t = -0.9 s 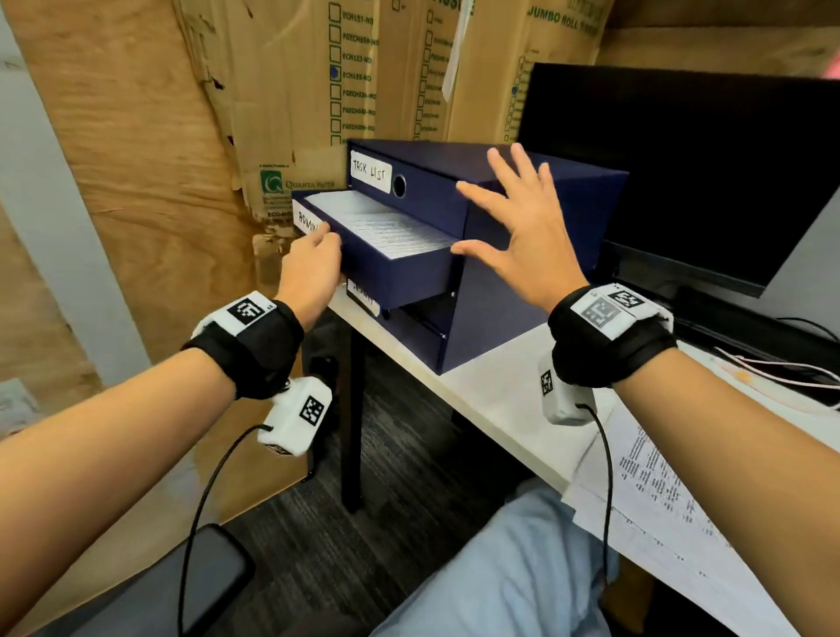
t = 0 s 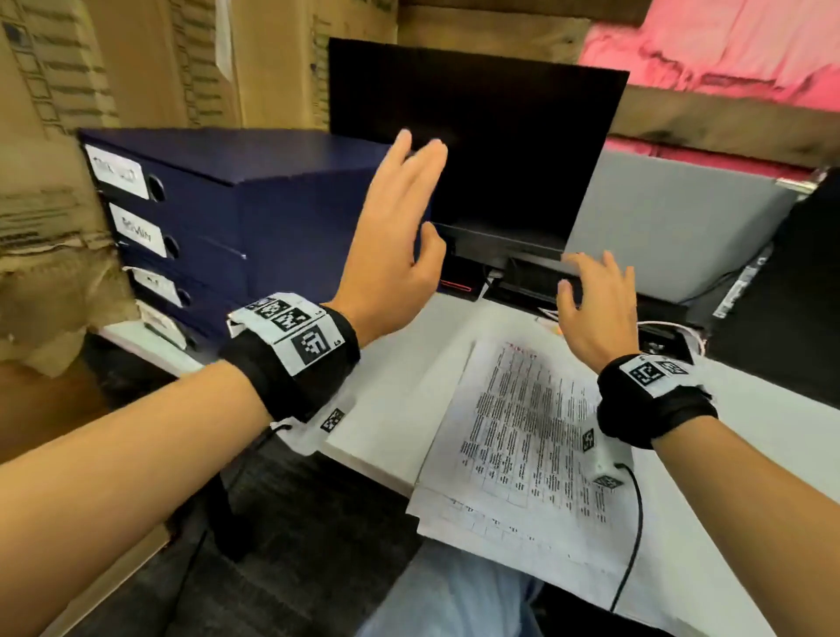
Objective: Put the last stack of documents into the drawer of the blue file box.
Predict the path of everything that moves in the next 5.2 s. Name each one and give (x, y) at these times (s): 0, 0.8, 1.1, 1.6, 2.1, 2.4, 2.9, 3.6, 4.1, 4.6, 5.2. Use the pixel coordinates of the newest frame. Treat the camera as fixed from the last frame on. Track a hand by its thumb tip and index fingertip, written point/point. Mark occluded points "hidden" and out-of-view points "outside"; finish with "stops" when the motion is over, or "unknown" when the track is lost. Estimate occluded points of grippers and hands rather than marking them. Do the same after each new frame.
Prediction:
stack of printed documents: (532, 453) (501, 472) (500, 477) (506, 483) (532, 493) (545, 505) (546, 504) (544, 398) (573, 288) (558, 306) (423, 310)
left hand: (428, 234)/(441, 169) (473, 353)/(493, 363) (472, 370)/(480, 357) (480, 369)/(468, 355) (501, 369)/(505, 367) (478, 387)/(479, 361) (502, 385)/(493, 394) (527, 320)/(535, 327) (527, 242)/(522, 217) (501, 265)/(501, 257) (324, 270)/(328, 272)
right hand: (569, 287)/(569, 266) (528, 381)/(530, 357) (554, 387)/(531, 383) (535, 407)/(532, 394) (553, 389)/(540, 380) (567, 401)/(562, 378) (560, 409)/(553, 409) (559, 307)/(572, 276) (658, 259)/(657, 240) (629, 309)/(630, 284) (489, 288)/(482, 269)

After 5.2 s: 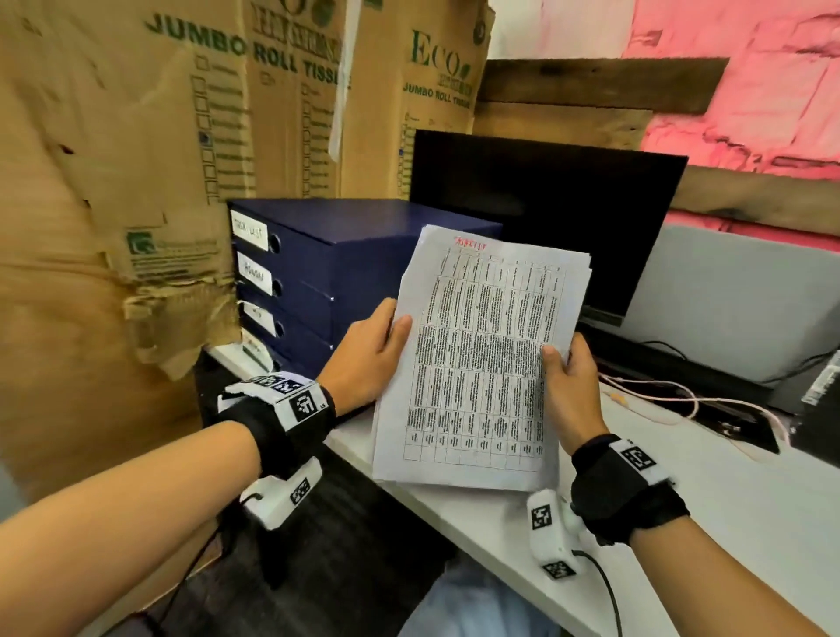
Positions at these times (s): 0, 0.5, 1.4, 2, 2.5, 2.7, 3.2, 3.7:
stack of printed documents: (482, 357) (432, 350) (377, 220) (111, 215) (138, 244) (159, 239) (230, 235) hidden
blue drawer labeled Task List: (274, 243) (274, 243) (230, 244) (98, 291) (98, 291) (98, 291) (106, 288) (263, 243)
left hand: (401, 314)/(403, 316) (269, 351)/(286, 360) (191, 215)/(230, 250) outside/(7, 218) (39, 213)/(45, 214) (91, 198)/(85, 211) (97, 193)/(98, 204) (263, 272)/(249, 234)
right hand: (545, 344)/(540, 326) (496, 338)/(488, 321) (446, 211)/(454, 204) (261, 222)/(245, 220) (235, 233)/(248, 248) (198, 192)/(213, 205) (93, 301)/(66, 255) (318, 260)/(347, 212)

